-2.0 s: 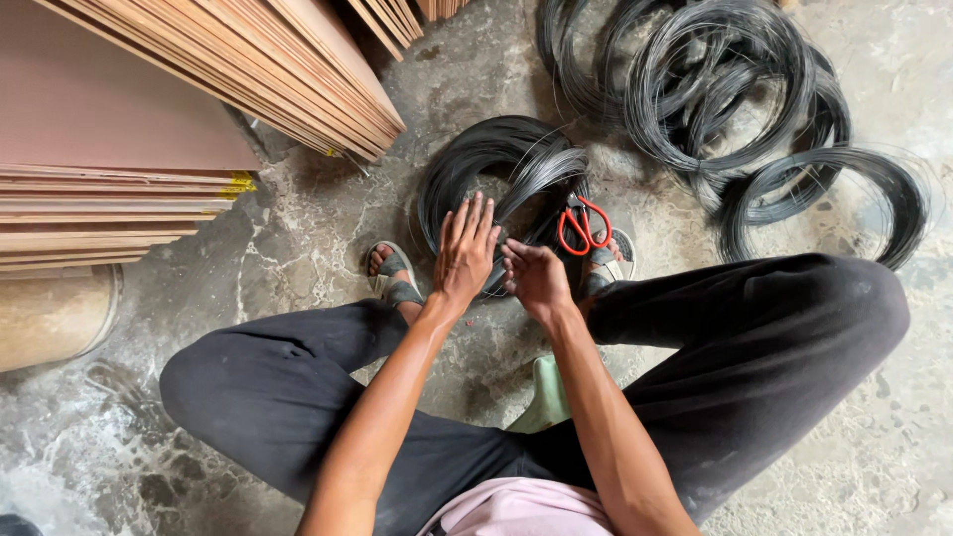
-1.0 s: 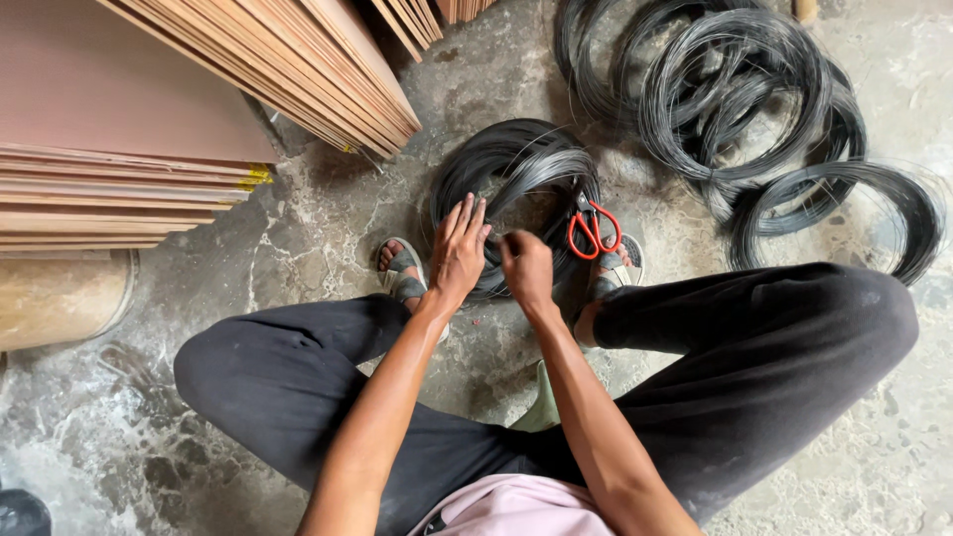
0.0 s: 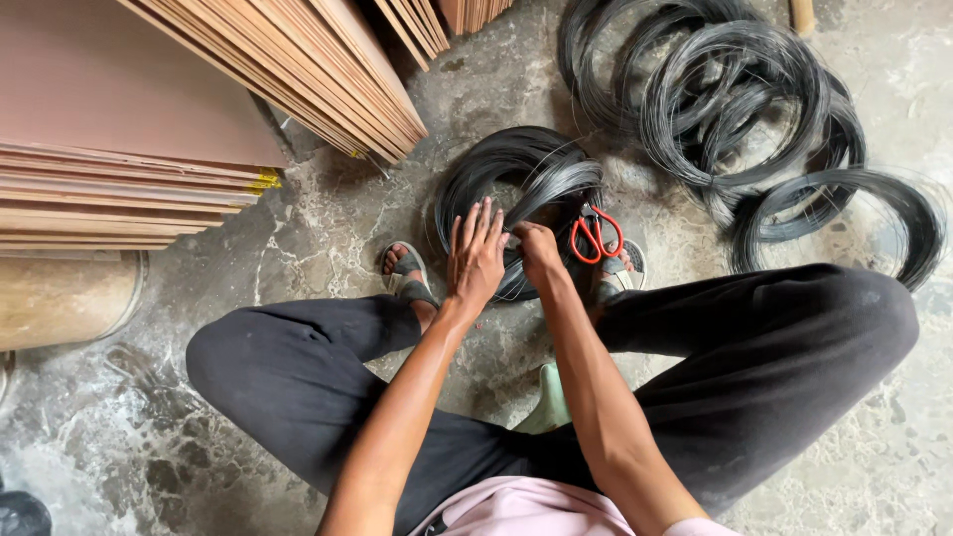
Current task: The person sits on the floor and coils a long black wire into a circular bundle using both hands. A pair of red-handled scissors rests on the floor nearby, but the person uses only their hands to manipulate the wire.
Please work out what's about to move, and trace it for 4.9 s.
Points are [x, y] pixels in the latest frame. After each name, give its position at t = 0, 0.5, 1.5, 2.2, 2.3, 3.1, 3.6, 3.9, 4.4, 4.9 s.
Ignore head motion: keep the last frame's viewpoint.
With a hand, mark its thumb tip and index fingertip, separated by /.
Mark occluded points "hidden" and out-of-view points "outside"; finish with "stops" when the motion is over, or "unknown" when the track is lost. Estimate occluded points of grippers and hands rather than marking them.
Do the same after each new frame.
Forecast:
right hand: [509, 227]/[504, 225] [528, 231]/[531, 226] [507, 245]/[507, 248] [502, 249]/[505, 237] [505, 251]/[509, 239] [505, 257]/[514, 252] [513, 249]/[517, 223] [509, 236]/[506, 236] [520, 233]/[524, 231] [518, 252]/[512, 231]

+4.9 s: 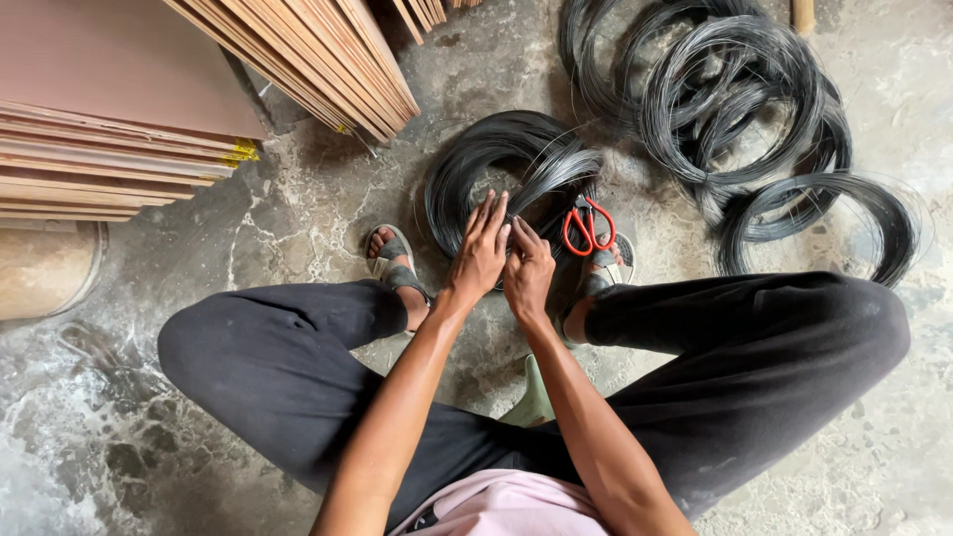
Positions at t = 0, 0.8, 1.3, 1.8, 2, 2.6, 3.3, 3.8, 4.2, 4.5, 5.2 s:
black wire coil: [545, 199] [562, 214] [576, 229] [559, 244] [554, 253] [582, 215] [698, 72] [772, 58] [712, 24] [673, 30] [665, 45]
left hand: [510, 233]/[511, 199] [530, 251]/[522, 229] [518, 281]/[519, 243] [504, 259]/[497, 232] [546, 251]/[510, 224] [492, 210]/[467, 192] [536, 112]/[570, 15] outside outside outside [603, 32]/outside
right hand: [517, 249]/[512, 227] [540, 256]/[534, 238] [554, 242]/[565, 250] [550, 252]/[546, 264] [561, 279]/[559, 273] [668, 214]/[661, 233] [854, 45]/[848, 97] [867, 106]/[857, 120] [771, 77]/[771, 85] [731, 76]/[732, 81] [724, 62]/[725, 74]

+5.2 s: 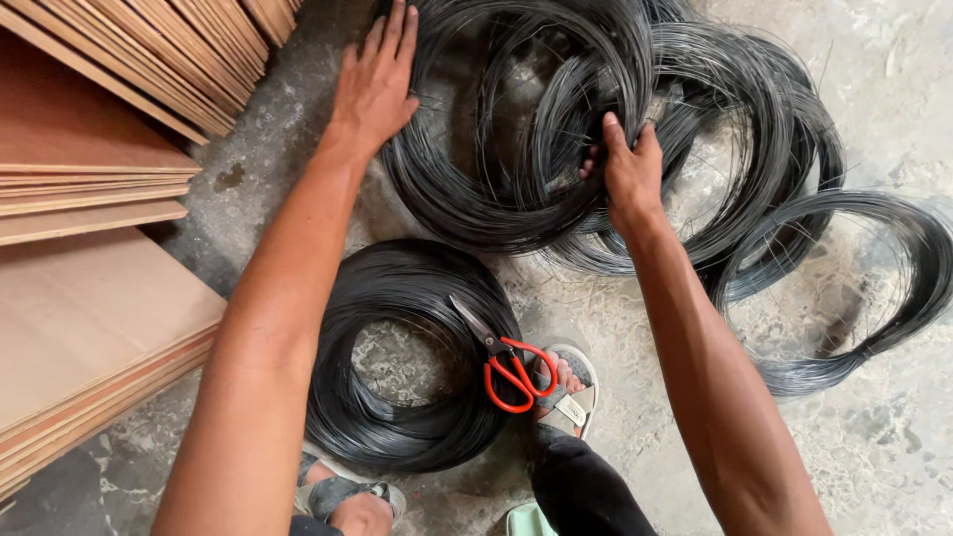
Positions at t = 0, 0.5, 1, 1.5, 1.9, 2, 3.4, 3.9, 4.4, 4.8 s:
black wire coil: [514, 112] [500, 136] stops
thin black wire coil: hidden hidden hidden hidden hidden hidden hidden [367, 402] [349, 476] outside
red-handled scissors: [506, 359] [506, 359] [506, 359] [506, 359] [493, 335] [497, 334] [554, 318] stops
left hand: [417, 109]/[414, 18] [453, 154]/[436, 75] [317, 382]/[286, 344] [387, 494]/[385, 472] [400, 477]/[399, 452] [392, 463]/[390, 438] [458, 356]/[455, 362] [458, 429]/[451, 414] [455, 512]/[433, 484] outside
right hand: [610, 124]/[618, 138] [593, 168]/[652, 152] [521, 495]/[517, 419] [472, 429]/[472, 396] [496, 399]/[508, 382] [495, 390]/[510, 383] [462, 364]/[483, 342] [404, 415]/[433, 374] [376, 481]/[401, 463] outside

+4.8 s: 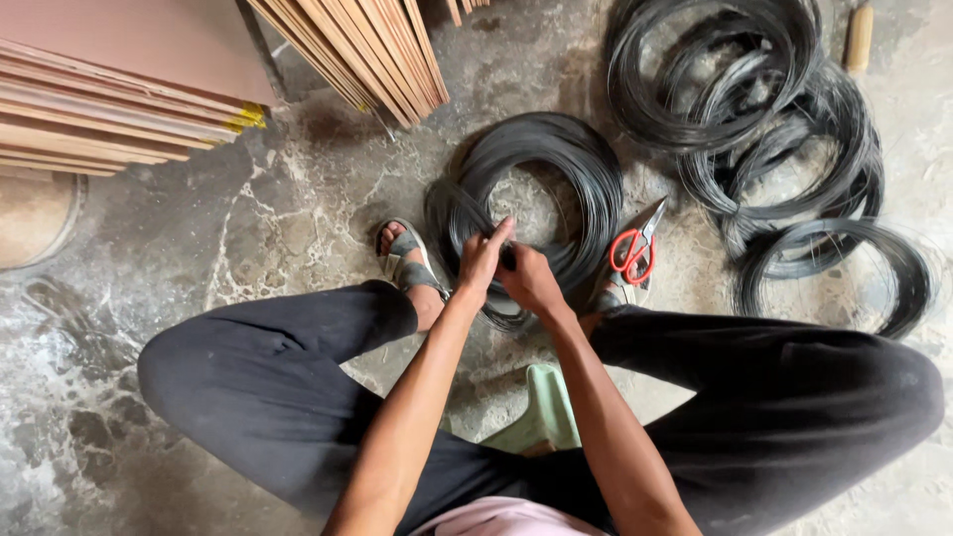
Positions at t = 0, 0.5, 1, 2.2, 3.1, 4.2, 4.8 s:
thin black wire coil: [476, 253] [469, 255] [468, 253] [487, 226] [472, 215] [412, 248] [411, 251]
left hand: [509, 224]/[508, 247] [491, 238]/[494, 243] [492, 237]/[491, 238] [522, 224]/[501, 202] [520, 221]/[485, 192] [451, 249]/[440, 230] [430, 259]/[456, 254]
right hand: [491, 273]/[506, 268] [536, 231]/[551, 224] [553, 227]/[583, 205] [547, 180]/[550, 142] [535, 158]/[542, 143] [457, 297]/[453, 290] [436, 302]/[431, 285]

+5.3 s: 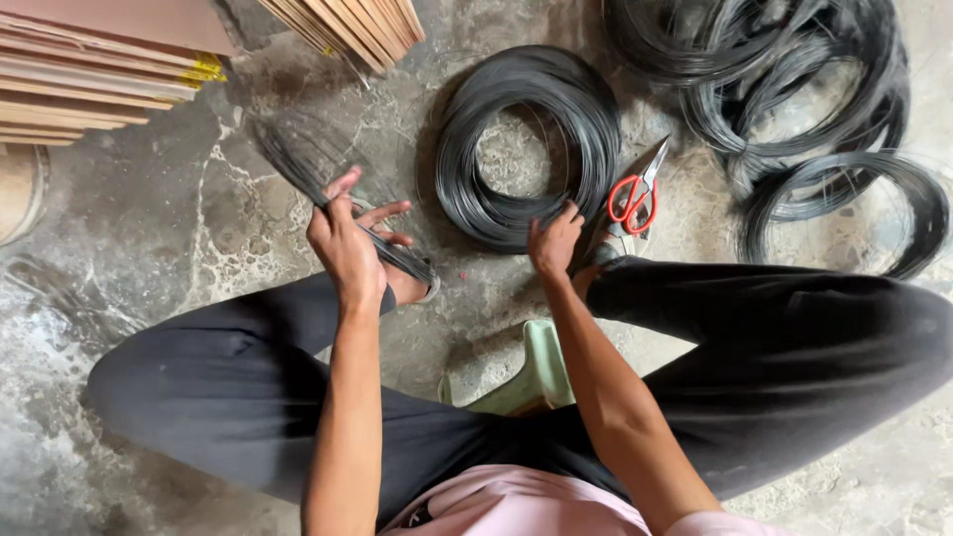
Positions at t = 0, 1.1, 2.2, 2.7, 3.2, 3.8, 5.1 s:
thin black wire coil: [343, 205] [479, 162] [466, 163] [459, 169] [470, 183] [440, 204] [417, 197]
left hand: [350, 202]/[361, 187] [531, 178]/[520, 166] [500, 182]/[493, 152] [489, 184]/[481, 153] [489, 184]/[487, 177] [485, 217]/[455, 217] [436, 190]/[434, 190]
right hand: [535, 225]/[568, 207] [581, 209]/[602, 213] [580, 185]/[598, 183] [584, 184]/[598, 181] [532, 215]/[520, 198] [444, 276]/[456, 262] [579, 186]/[597, 177]

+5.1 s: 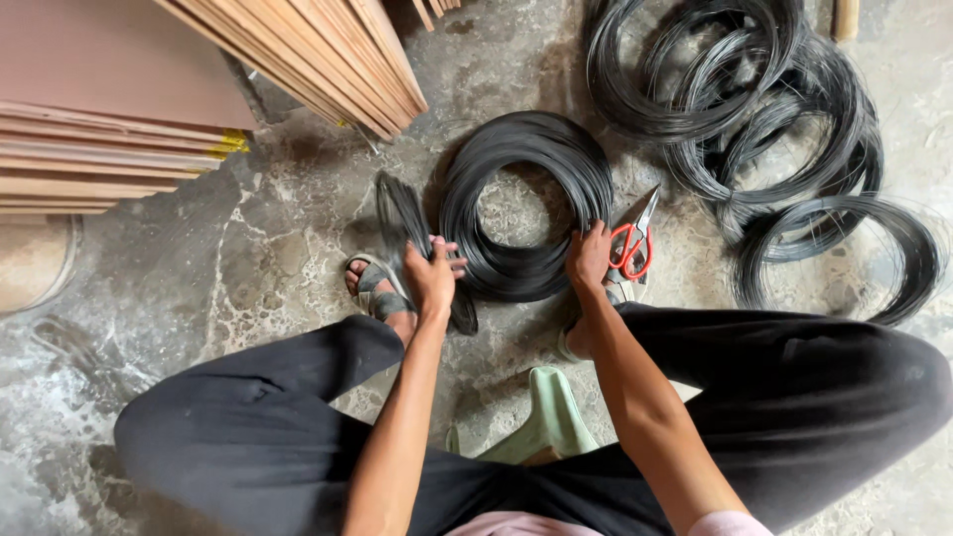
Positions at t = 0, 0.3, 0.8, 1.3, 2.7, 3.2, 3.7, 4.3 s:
thin black wire coil: [423, 253] [432, 236] [447, 224] [442, 231] [384, 260] [353, 233] [395, 218] [441, 206]
left hand: [440, 246]/[438, 245] [450, 237]/[449, 239] [487, 227]/[485, 226] [475, 229]/[473, 226] [375, 264]/[365, 266] [351, 230]/[338, 228] [429, 227]/[417, 220] [502, 212]/[491, 219]
right hand: [576, 236]/[592, 227] [574, 228]/[592, 211] [579, 222]/[595, 217] [578, 213]/[590, 215] [526, 240]/[591, 193] [554, 208]/[567, 209] [505, 222]/[519, 207] [557, 193]/[570, 182]

